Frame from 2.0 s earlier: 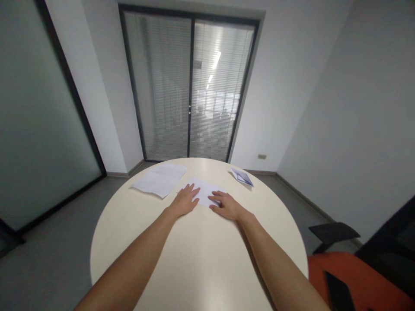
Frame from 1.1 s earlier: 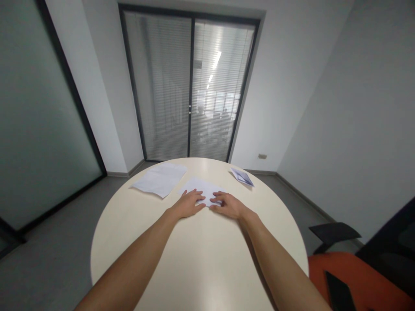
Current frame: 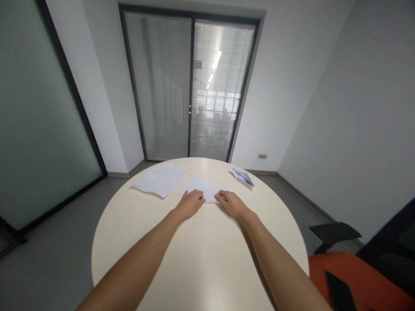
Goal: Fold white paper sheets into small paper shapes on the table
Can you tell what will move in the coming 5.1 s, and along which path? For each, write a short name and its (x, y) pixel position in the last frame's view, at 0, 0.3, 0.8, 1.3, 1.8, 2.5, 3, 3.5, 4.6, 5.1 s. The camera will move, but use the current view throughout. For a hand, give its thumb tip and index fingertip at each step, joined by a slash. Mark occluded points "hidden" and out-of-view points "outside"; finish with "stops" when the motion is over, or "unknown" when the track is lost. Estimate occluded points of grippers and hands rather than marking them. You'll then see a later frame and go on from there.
left hand: (204, 199)/(204, 200) (203, 197)/(203, 197) (203, 197)/(202, 198) (202, 197)/(202, 198) (203, 199)/(205, 196) (206, 201)/(208, 201) (206, 202)/(207, 200) (209, 205)/(211, 202) (211, 213)/(212, 204) (208, 209)/(213, 202)
right hand: (216, 195)/(216, 200) (216, 196)/(218, 200) (216, 195)/(218, 201) (215, 195)/(215, 194) (216, 195)/(215, 193) (217, 195)/(215, 193) (216, 195)/(214, 195) (216, 197)/(214, 195) (216, 200)/(216, 193) (214, 204)/(213, 194)

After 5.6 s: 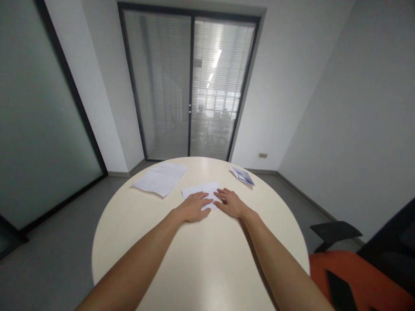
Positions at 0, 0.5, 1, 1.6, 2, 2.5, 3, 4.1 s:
left hand: (209, 210)/(213, 201) (212, 215)/(215, 204) (212, 212)/(212, 201) (211, 208)/(212, 202) (212, 205)/(210, 201) (205, 198)/(206, 194) (203, 200)/(205, 186) (207, 204)/(208, 195)
right hand: (214, 202)/(214, 193) (220, 200)/(220, 191) (215, 204)/(213, 195) (216, 204)/(212, 202) (214, 203)/(213, 204) (216, 203)/(215, 204) (216, 205)/(214, 201) (210, 207)/(207, 196)

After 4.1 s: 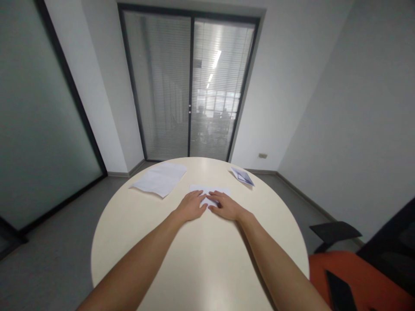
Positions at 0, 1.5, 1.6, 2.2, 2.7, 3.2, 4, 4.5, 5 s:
right hand: (209, 207)/(206, 197) (212, 204)/(211, 195) (214, 202)/(212, 196) (215, 209)/(211, 200) (213, 202)/(211, 197) (214, 206)/(208, 201) (213, 206)/(212, 197) (212, 202)/(212, 200) (217, 197)/(214, 196)

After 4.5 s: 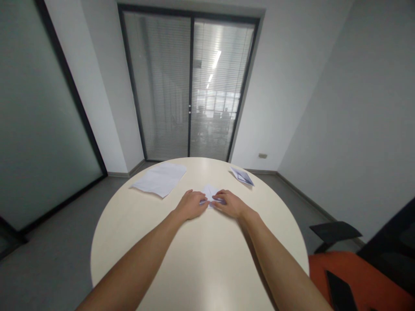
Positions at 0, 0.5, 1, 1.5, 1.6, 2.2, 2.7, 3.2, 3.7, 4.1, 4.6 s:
left hand: (208, 202)/(208, 201) (204, 197)/(205, 198) (203, 199)/(205, 197) (203, 200)/(204, 197) (202, 199)/(204, 197) (200, 196)/(204, 192) (209, 205)/(208, 195) (210, 206)/(211, 196) (209, 206)/(210, 198) (210, 207)/(214, 200) (209, 205)/(210, 197)
right hand: (213, 202)/(212, 200) (217, 197)/(215, 196) (217, 198)/(214, 196) (219, 200)/(215, 194) (220, 200)/(216, 193) (209, 205)/(205, 198) (213, 202)/(215, 192) (211, 205)/(208, 193) (215, 201)/(219, 191) (214, 202)/(209, 194) (214, 202)/(210, 193)

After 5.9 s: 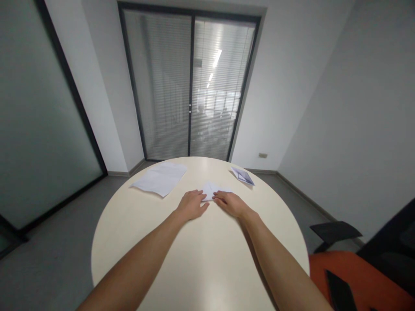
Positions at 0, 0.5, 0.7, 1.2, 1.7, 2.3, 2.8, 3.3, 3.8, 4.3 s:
left hand: (208, 203)/(207, 198) (207, 203)/(209, 200) (209, 203)/(210, 200) (203, 199)/(207, 198) (205, 197)/(207, 197) (202, 193)/(204, 194) (200, 193)/(205, 181) (199, 193)/(202, 192) (200, 187)/(201, 183) (198, 192)/(200, 188)
right hand: (215, 200)/(212, 200) (219, 202)/(213, 196) (214, 202)/(208, 200) (217, 196)/(215, 199) (213, 197)/(210, 196) (223, 194)/(220, 192) (224, 191)/(220, 191) (228, 190)/(226, 188) stops

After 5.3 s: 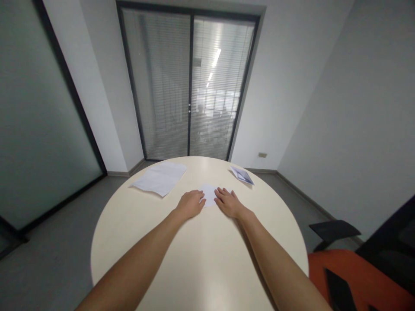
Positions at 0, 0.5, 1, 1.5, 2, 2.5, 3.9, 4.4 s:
left hand: (205, 200)/(206, 198) (209, 203)/(212, 205) (205, 203)/(208, 196) stops
right hand: (216, 199)/(213, 191) (217, 198)/(213, 193) (211, 205)/(208, 200) (209, 208)/(209, 203) (213, 203)/(211, 203) (214, 204)/(210, 203) stops

